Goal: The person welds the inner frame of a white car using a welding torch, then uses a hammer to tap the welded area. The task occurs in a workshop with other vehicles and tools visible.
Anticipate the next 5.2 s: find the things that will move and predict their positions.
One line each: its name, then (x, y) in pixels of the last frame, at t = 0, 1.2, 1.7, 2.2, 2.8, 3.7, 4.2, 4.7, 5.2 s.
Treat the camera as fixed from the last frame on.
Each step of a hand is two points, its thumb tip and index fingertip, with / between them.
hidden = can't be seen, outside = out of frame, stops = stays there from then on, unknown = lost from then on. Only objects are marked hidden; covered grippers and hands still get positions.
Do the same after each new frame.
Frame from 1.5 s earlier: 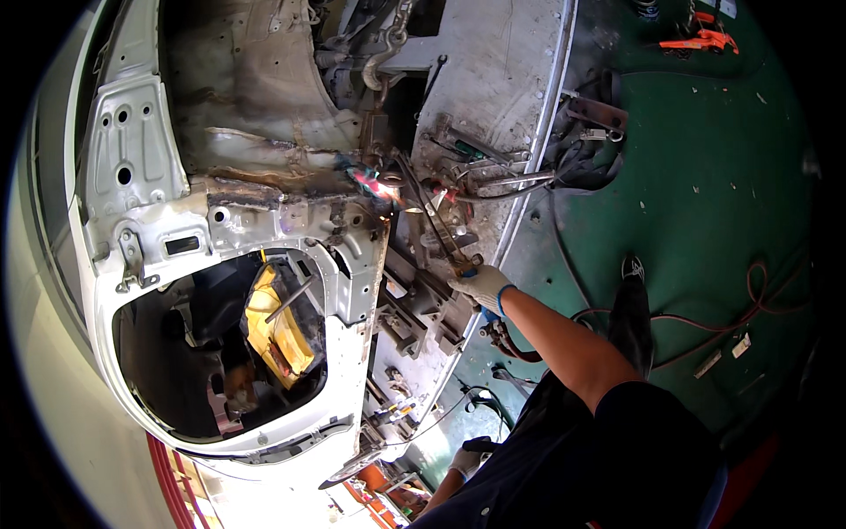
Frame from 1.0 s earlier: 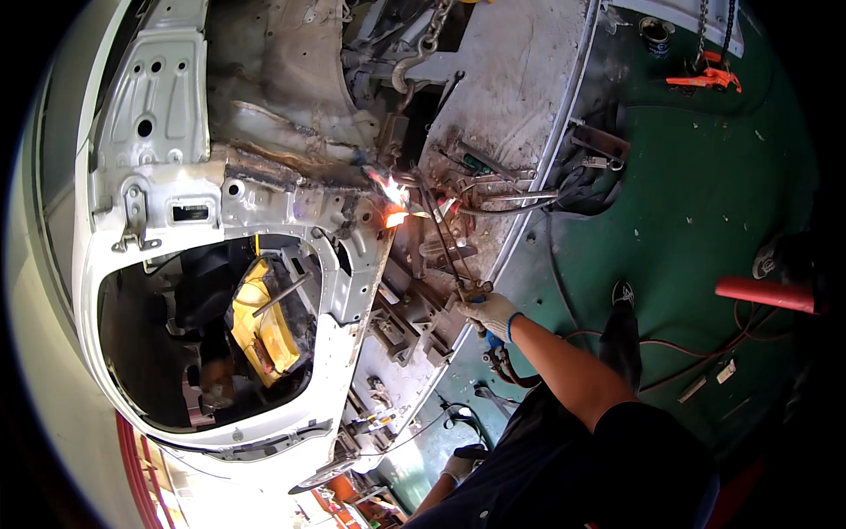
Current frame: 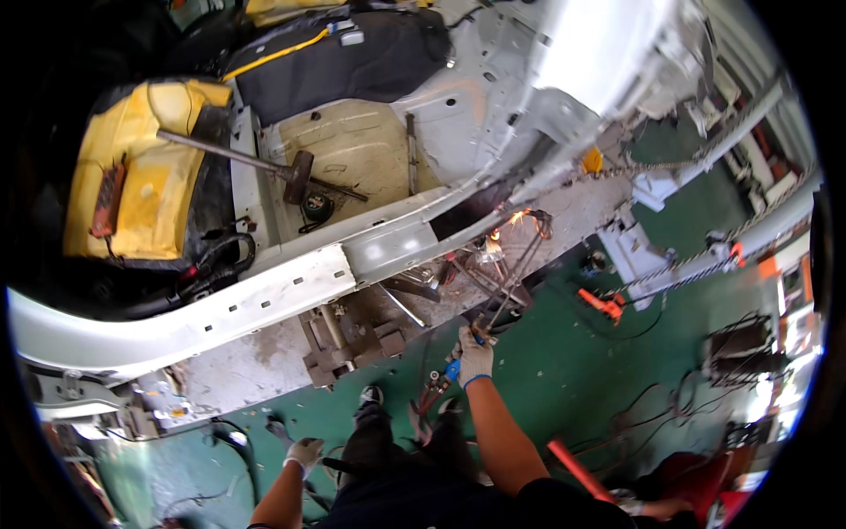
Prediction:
welding torch with blue handle: (497, 307) (549, 323) (545, 320) (549, 305) (540, 297) (516, 301) (502, 300) (494, 308) (497, 296)
left hand: (321, 441)/(321, 443) (328, 448)/(331, 452) (331, 449)/(331, 450) (331, 442)/(334, 444) (335, 447)/(336, 449) (332, 423)/(333, 424) (451, 400)/(441, 397) (460, 397)/(444, 393) (471, 388)/(467, 390)
right hand: (463, 327)/(465, 333) (521, 341)/(517, 353) (516, 346)/(514, 359) (524, 325)/(518, 336) (517, 318)/(510, 330) (499, 331)/(499, 340) (494, 331)/(492, 347) (486, 341)/(482, 353) (485, 332)/(484, 336)

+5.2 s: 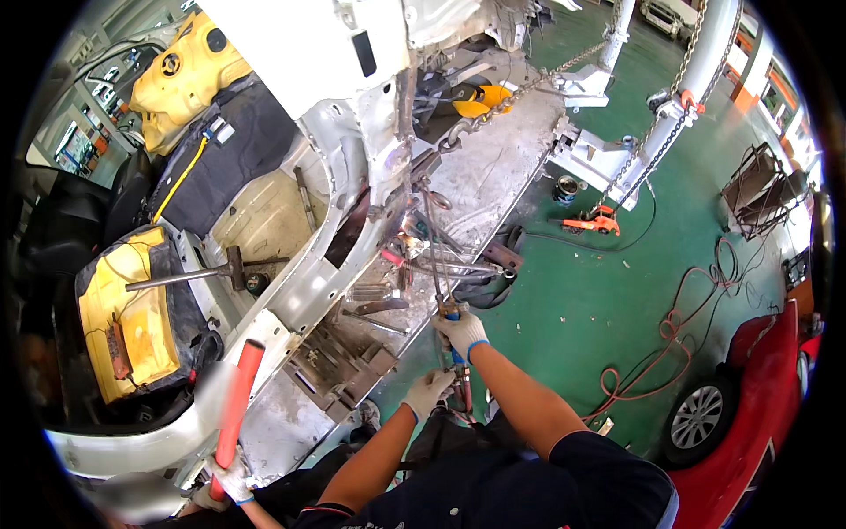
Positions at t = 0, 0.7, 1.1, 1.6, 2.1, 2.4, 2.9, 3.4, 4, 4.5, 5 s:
welding torch with blue handle: (440, 280) (548, 298) (586, 322) (595, 318) (578, 325) (547, 288) stops
long red metal pipe: (234, 413) (234, 413) (234, 413) (234, 413) (266, 352) (132, 265) (208, 302) (250, 277) stops
left hand: (451, 375)/(454, 377) (552, 376)/(542, 384) (567, 397)/(558, 394) (438, 384)/(410, 376) (264, 378)/(252, 371) (194, 328)/(183, 327) (168, 351)/(182, 352) (213, 305)/(217, 312) (225, 307)/(225, 313) (242, 306)/(239, 311) (244, 305)/(243, 313)
right hand: (435, 320)/(442, 323) (540, 334)/(543, 334) (569, 362)/(570, 358) (584, 342)/(585, 338) (581, 359)/(578, 360) (469, 322)/(472, 316) (287, 298)/(265, 279) (293, 312)/(275, 287) (300, 302)/(288, 292) (307, 301)/(297, 292) (310, 300)/(301, 290)

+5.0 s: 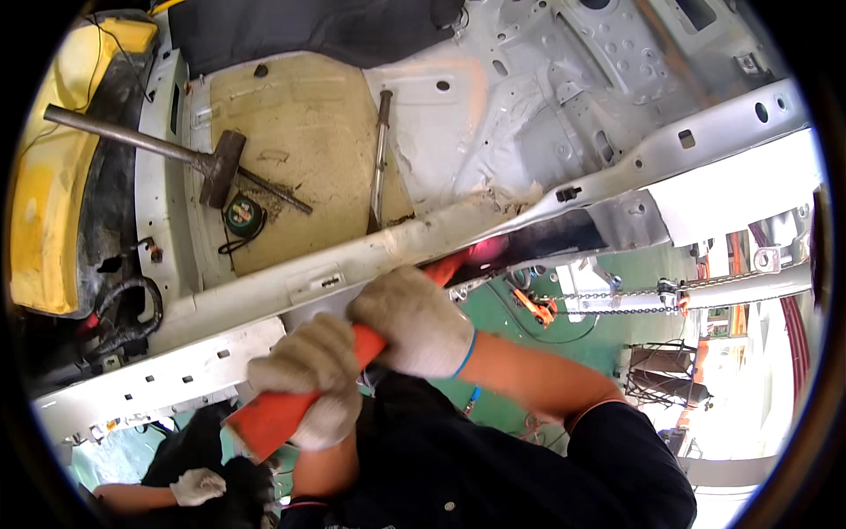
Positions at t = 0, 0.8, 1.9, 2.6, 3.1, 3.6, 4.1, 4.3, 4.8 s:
long red metal pipe: (365, 344) (382, 348) (401, 404) (410, 400) (453, 355) (423, 396) (342, 413) (378, 340) (389, 353)
left hand: (347, 409)/(308, 391) (216, 493)/(209, 475) (395, 481)/(336, 459) (404, 439)/(349, 426) (472, 400)/(443, 397) outside (322, 442)/(292, 405) (339, 369)/(325, 355) (425, 356)/(390, 349)
right hand: (367, 342)/(360, 321) (277, 415)/(271, 400) (379, 377)/(374, 354) (359, 406)/(348, 390) (429, 340)/(424, 320) (320, 434)/(302, 408) (297, 411)/(294, 392) (350, 348)/(340, 321) (379, 345)/(370, 320)

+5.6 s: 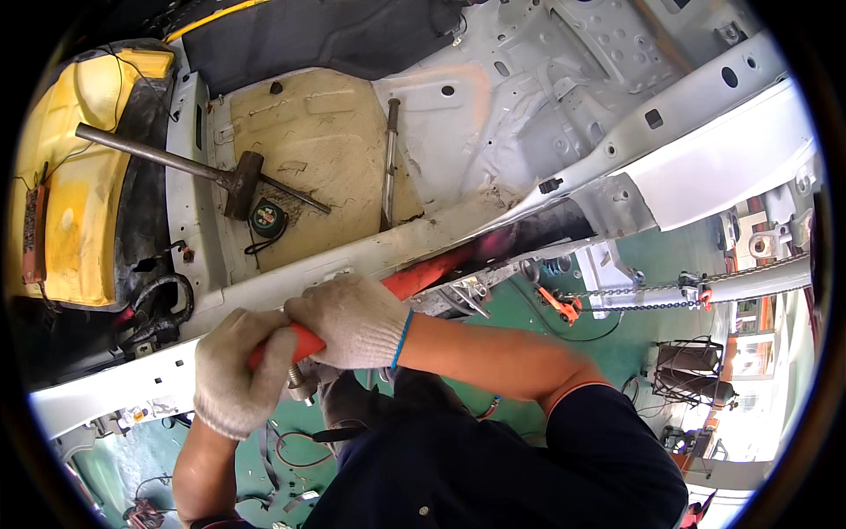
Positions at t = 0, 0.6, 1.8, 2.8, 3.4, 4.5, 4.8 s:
long red metal pipe: (364, 305) (333, 333) (315, 362) (336, 363) (323, 336) (317, 370) (363, 309)
left hand: (280, 348)/(272, 334) (187, 374)/(205, 379) (194, 417)/(204, 397) (237, 426)/(227, 422) (263, 390)/(240, 372) (261, 415)/(238, 405) (362, 342)/(335, 338)
right hand: (311, 355)/(312, 323) (274, 386)/(272, 357) (263, 414)/(252, 393) (295, 405)/(285, 387) (324, 359)/(311, 320) (311, 372)/(309, 352) (370, 329)/(371, 306)

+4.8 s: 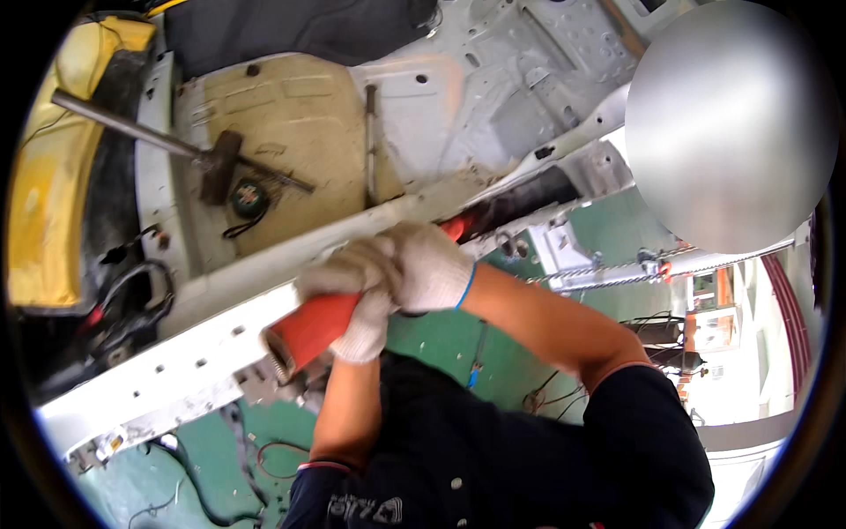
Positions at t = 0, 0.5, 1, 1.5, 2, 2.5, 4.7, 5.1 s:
long red metal pipe: (377, 280) (402, 272) (257, 255) (218, 269) (263, 254) (323, 243) (256, 216) (262, 216)
small hammer with shiny steel handle: hidden hidden (439, 287) (439, 287) (439, 287) (439, 287) (455, 264) (480, 278)
left hand: (391, 307)/(361, 306) (325, 300)/(321, 274) (217, 247)/(231, 255) (175, 269)/(174, 306) (255, 320)/(219, 289) (285, 301)/(264, 269) (226, 293)/(213, 255) (231, 289)/(219, 251)
right hand: (376, 308)/(375, 285) (474, 352)/(480, 337) (434, 410)/(430, 409) (453, 406)/(452, 404) (447, 396)/(445, 394) (383, 369)/(381, 366) (448, 287)/(434, 292) (478, 306)/(458, 306)

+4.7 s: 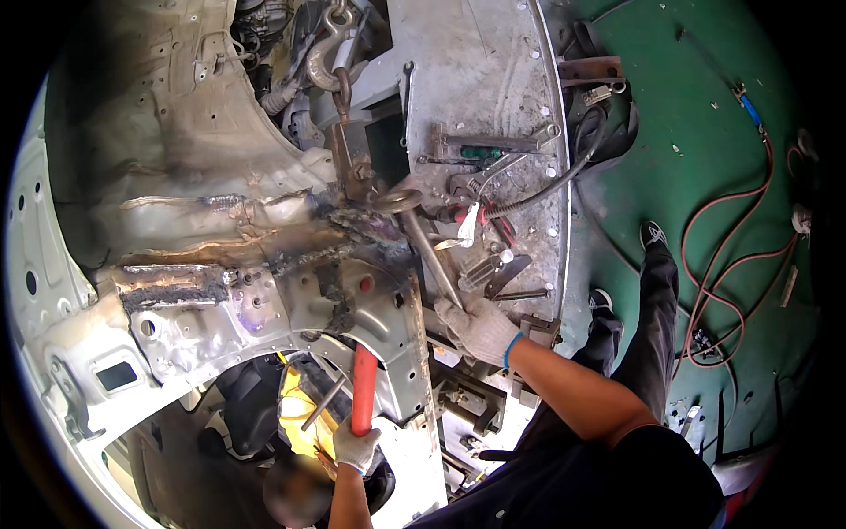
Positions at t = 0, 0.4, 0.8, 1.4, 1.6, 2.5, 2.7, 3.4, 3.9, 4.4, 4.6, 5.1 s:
long red metal pipe: (364, 386) (365, 384) (369, 383) (367, 378) (365, 380) (365, 379) (369, 385) (367, 383) (366, 390) (363, 394) (362, 398) (359, 404)
small hammer with shiny steel handle: (431, 259) (436, 268) (745, 218) (544, 189) (448, 240) (445, 245) (710, 109) (476, 217) (532, 180) (568, 178) (450, 247) (505, 209)
right hand: (449, 295)/(453, 308) (488, 276)/(485, 289) (652, 206)/(616, 204) (503, 243)/(502, 265) (474, 298)/(471, 285) (481, 283)/(488, 288) (585, 200)/(582, 210) (513, 286)/(504, 273) (522, 242)/(525, 252) (497, 270)/(500, 278) (473, 317)/(483, 314) (503, 281)/(496, 273)

